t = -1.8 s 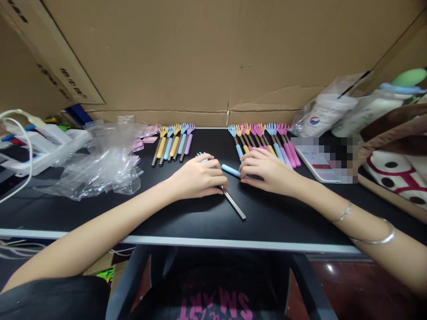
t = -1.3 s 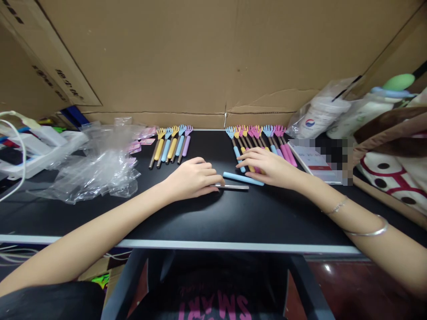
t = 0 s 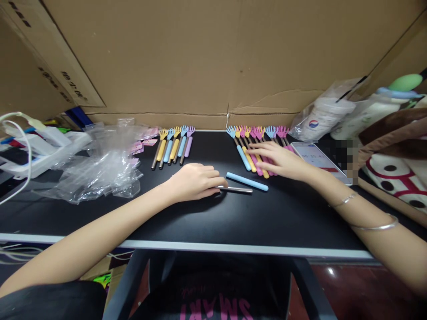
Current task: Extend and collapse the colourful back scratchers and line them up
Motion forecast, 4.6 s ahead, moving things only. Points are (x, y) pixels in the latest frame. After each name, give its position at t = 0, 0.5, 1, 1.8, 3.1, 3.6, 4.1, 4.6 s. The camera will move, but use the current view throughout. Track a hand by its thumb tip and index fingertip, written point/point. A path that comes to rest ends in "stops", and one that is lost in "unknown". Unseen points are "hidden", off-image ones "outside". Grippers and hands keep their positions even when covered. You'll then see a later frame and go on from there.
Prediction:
blue claw back scratcher with metal shaft: (215, 187) (215, 187) (213, 185) (204, 166) stops
light blue handle grip: (248, 181) (248, 181) (246, 182) (260, 158) (263, 168) stops
left hand: (220, 188)/(223, 185) (220, 188)/(223, 185) (223, 189)/(221, 183) (216, 169)/(221, 163) stops
right hand: (257, 166)/(246, 153) (264, 157)/(257, 148) (241, 182)/(239, 177) (256, 162)/(252, 158) (255, 172)/(256, 167) stops

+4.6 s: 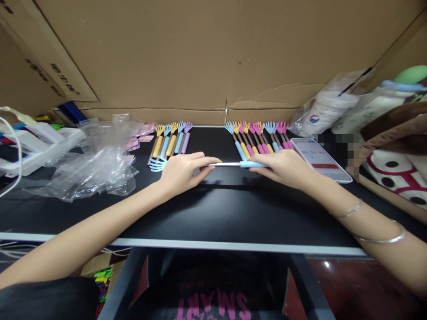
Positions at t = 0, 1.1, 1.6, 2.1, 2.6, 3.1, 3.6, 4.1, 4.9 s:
blue claw back scratcher with metal shaft: (200, 164) (201, 166) (199, 164) (198, 164) (203, 166) (203, 166) (199, 164) (203, 167) (207, 170)
right hand: (251, 169)/(251, 163) (251, 170)/(249, 169) (248, 168)/(249, 166) (248, 170)/(250, 168) (247, 170)/(251, 164) (245, 171)/(250, 166) (243, 173)/(246, 178) (243, 173)/(248, 172) (242, 174)/(246, 170)

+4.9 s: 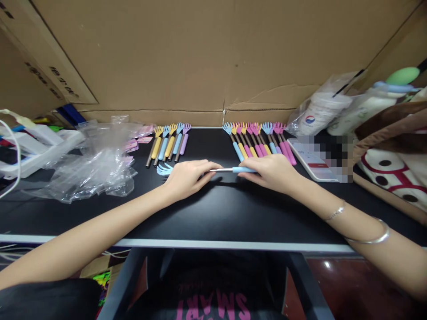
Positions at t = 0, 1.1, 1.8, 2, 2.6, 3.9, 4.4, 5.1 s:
blue claw back scratcher with metal shaft: (206, 170) (209, 162) (213, 163) (214, 166) (216, 171) (216, 173) (217, 171) (217, 175)
light blue handle grip: (254, 170) (263, 160) (263, 165) (263, 164) (263, 164) (260, 179) (262, 172) (262, 168)
left hand: (214, 172)/(221, 168) (204, 165)/(204, 161) (206, 165)/(214, 160) (208, 169)/(214, 162) (212, 176)/(219, 168) (203, 169)/(220, 167) (212, 174)/(219, 167) (217, 179)/(221, 174)
right hand: (240, 174)/(243, 169) (253, 164)/(255, 163) (249, 168)/(252, 165) (249, 167)/(254, 163) (250, 168)/(254, 164) (245, 178)/(250, 192) (244, 174)/(253, 177) (246, 174)/(252, 167)

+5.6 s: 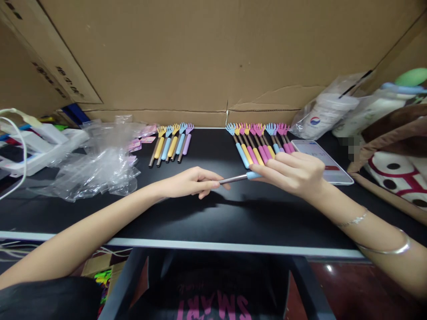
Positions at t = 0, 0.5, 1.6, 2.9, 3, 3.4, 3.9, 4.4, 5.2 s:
blue claw back scratcher with metal shaft: (222, 181) (220, 171) (221, 166) (221, 172) (221, 171) (220, 168) (221, 170) (219, 171) (219, 165)
light blue handle grip: (267, 172) (265, 168) (268, 162) (267, 175) (267, 173) (266, 168) (266, 165) (262, 170) (261, 168)
left hand: (222, 184)/(228, 189) (216, 174)/(220, 169) (206, 169)/(208, 167) (210, 173)/(207, 170) (209, 172)/(207, 170) (210, 173)/(208, 171) (214, 177)/(212, 184) (212, 174)/(211, 175) (210, 162)/(215, 157)
right hand: (253, 174)/(253, 166) (247, 175)/(252, 167) (261, 168)/(263, 168) (261, 174)/(267, 185) (261, 172)/(264, 183) (259, 169)/(259, 174) (259, 170)/(260, 165) (253, 172)/(253, 171) (257, 170)/(252, 167)

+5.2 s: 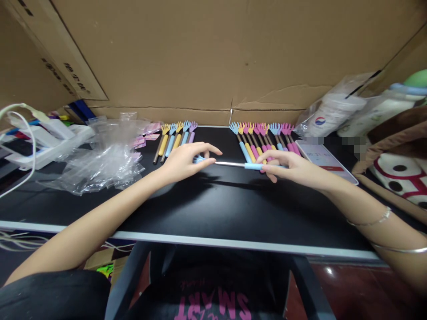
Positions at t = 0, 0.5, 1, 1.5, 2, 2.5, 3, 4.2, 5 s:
light blue handle grip: (266, 167) (273, 163) (268, 165) (271, 164) (270, 172) (272, 163) (269, 158) stops
left hand: (215, 160)/(219, 155) (213, 163)/(214, 161) (213, 163)/(210, 164) (212, 159)/(212, 158) (212, 164)/(215, 162) (214, 157)/(213, 156) (214, 158)/(209, 161) stops
right hand: (262, 169)/(256, 166) (266, 164)/(262, 162) (260, 167)/(259, 164) (265, 164)/(264, 163) (263, 166)/(262, 169) (269, 156)/(269, 162) (268, 156)/(271, 160) (265, 157)/(268, 162) (265, 159)/(266, 160)

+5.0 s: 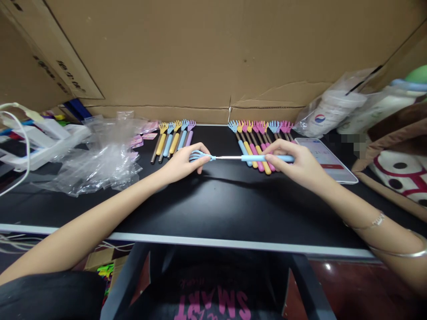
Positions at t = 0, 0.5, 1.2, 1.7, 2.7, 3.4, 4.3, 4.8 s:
blue claw back scratcher with metal shaft: (221, 157) (220, 157) (218, 170) (218, 172) (217, 178) stops
light blue handle grip: (267, 158) (263, 161) (259, 172) (259, 173) (258, 178) stops
left hand: (212, 157)/(208, 160) (207, 149)/(202, 158) (206, 164)/(201, 166) (205, 164)/(201, 166) (205, 172)/(201, 171) (206, 168)/(201, 170) stops
right hand: (264, 158)/(265, 158) (264, 169)/(264, 161) (263, 176)/(263, 169) (263, 177)/(263, 172) (264, 179)/(266, 173) (263, 184)/(268, 179) stops

